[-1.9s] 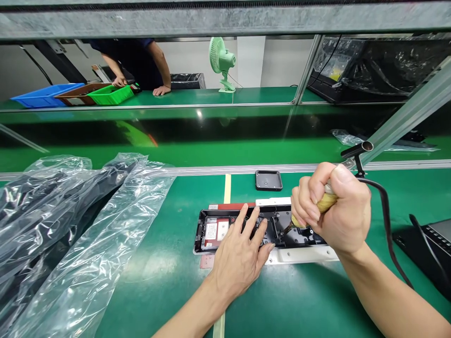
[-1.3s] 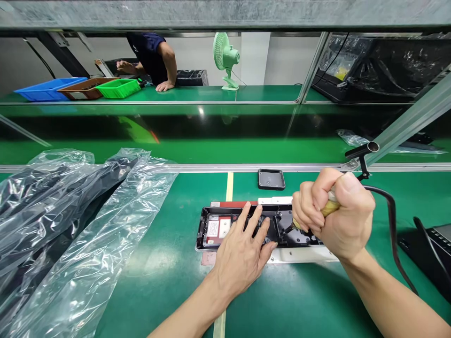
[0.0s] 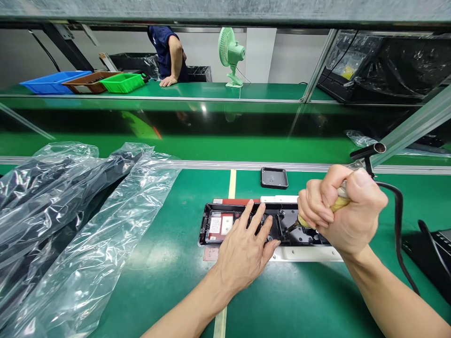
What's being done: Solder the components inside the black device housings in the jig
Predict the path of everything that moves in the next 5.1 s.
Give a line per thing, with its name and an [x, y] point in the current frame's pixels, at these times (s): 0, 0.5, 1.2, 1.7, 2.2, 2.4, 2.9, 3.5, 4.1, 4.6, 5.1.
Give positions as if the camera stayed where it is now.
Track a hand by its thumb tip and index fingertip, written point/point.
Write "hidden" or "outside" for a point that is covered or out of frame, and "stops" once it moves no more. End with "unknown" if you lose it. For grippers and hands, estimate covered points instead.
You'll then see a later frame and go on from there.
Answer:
yellow-handled soldering iron: [333, 204] [334, 204] [336, 206] [337, 206] [339, 209] [340, 210] [352, 193] [338, 191] [326, 188] [318, 184] [320, 186]
right hand: [339, 170]/[337, 205] [341, 169]/[337, 205] [345, 170]/[338, 209] [342, 173]/[339, 209] [344, 177]/[342, 214] [348, 180]/[346, 219] [388, 148]/[371, 187] [374, 149]/[353, 185] [344, 151]/[327, 185] [329, 148]/[312, 183] [331, 151]/[312, 185]

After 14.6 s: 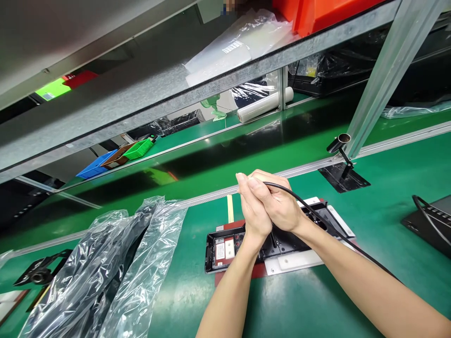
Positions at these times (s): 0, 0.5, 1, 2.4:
right hand: [248, 179]/[247, 201] [248, 181]/[239, 194] [250, 180]/[251, 201] [254, 179]/[252, 200]

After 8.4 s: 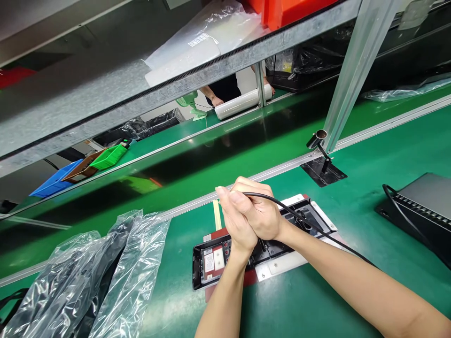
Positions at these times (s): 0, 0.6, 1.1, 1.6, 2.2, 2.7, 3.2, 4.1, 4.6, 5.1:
yellow-handled soldering iron: [246, 207] [247, 206] [247, 204] [241, 207] [243, 214] stops
left hand: [232, 190]/[245, 198] [229, 191]/[243, 195] [222, 186]/[247, 200] [215, 208]/[255, 197] [257, 263]/[254, 247] stops
right hand: [229, 194]/[233, 212] [230, 192]/[240, 213] [232, 191]/[228, 210] [234, 191]/[217, 199] [241, 181]/[246, 207] [240, 180]/[247, 210] stops

